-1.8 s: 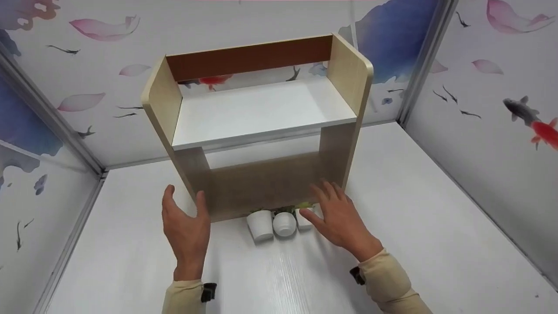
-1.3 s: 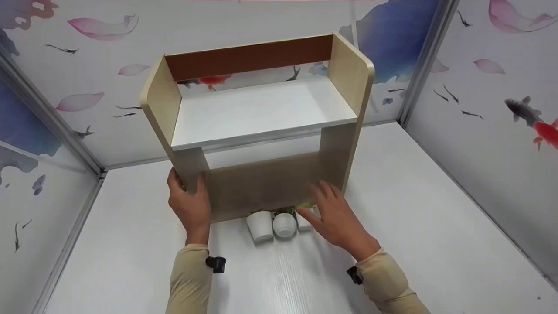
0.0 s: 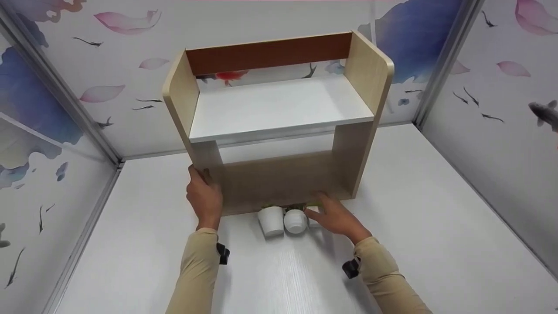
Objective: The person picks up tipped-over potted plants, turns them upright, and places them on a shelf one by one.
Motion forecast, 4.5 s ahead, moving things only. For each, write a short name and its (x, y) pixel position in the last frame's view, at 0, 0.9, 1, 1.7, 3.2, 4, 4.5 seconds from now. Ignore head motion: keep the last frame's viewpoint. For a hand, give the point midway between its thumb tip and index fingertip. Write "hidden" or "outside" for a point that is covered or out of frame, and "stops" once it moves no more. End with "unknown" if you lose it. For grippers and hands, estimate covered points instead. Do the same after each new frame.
yellow-green succulent in square white pot: (314, 215) (315, 214) (315, 215) (319, 215) (323, 220) (328, 192) (336, 159)
right hand: (312, 201) (316, 208) (316, 208) (320, 211) (323, 220) (329, 195) (340, 161)

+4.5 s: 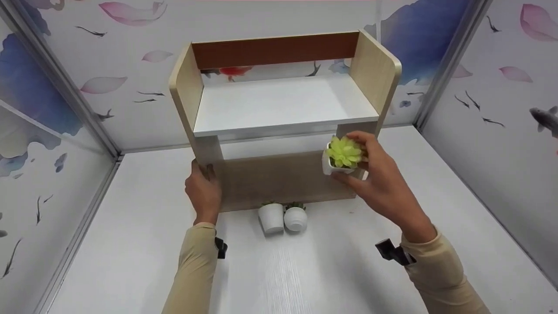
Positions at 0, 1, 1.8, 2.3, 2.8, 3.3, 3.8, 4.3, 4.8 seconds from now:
yellow-green succulent in square white pot: (342, 157) (347, 80) (338, 97) stops
right hand: (344, 159) (348, 80) (339, 94) (345, 87) (337, 95) (320, 128) (307, 168) (303, 190) (302, 201)

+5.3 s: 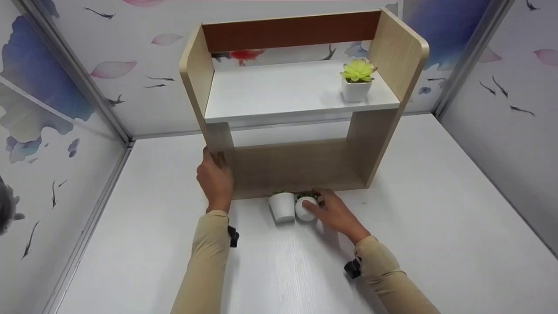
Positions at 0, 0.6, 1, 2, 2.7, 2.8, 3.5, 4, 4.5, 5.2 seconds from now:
dark green succulent in round white pot: (306, 207) (308, 206) (312, 204) (316, 208) (315, 214) (315, 214) (317, 217) (326, 207) (330, 179) (325, 70)
right hand: (309, 196) (312, 199) (317, 198) (319, 213) (322, 223) (322, 222) (320, 216) (326, 207) (334, 181) (328, 76)

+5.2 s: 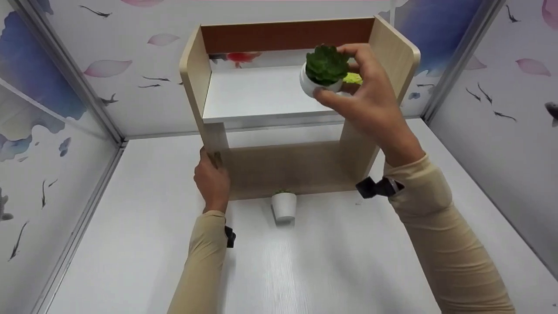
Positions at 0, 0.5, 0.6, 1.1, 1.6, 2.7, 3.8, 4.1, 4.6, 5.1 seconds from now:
dark green succulent in round white pot: (323, 72) (308, 54) (306, 61) (300, 81) (300, 86) stops
right hand: (326, 79) (310, 59) (308, 66) (304, 83) (305, 85) (321, 53) (316, 129) (313, 147) (304, 171) (296, 190)

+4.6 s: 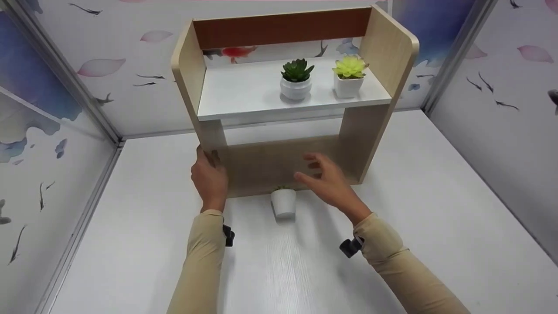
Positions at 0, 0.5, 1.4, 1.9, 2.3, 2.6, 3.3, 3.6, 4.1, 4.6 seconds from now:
right hand: (303, 167) (296, 186) (289, 194) (291, 195) (294, 199) (293, 205) (296, 217) (296, 217) (288, 212) (284, 210)

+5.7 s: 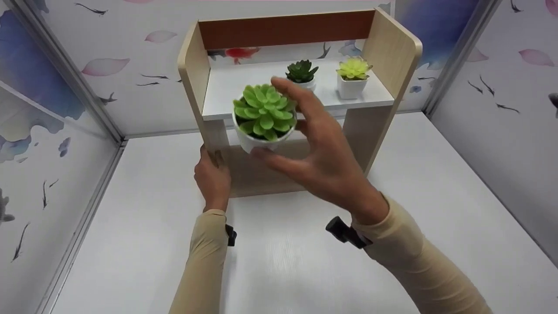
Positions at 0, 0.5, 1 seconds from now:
green succulent in tapered white pot: (264, 119) (243, 51) (249, 82)
right hand: (269, 120) (249, 52) (250, 78)

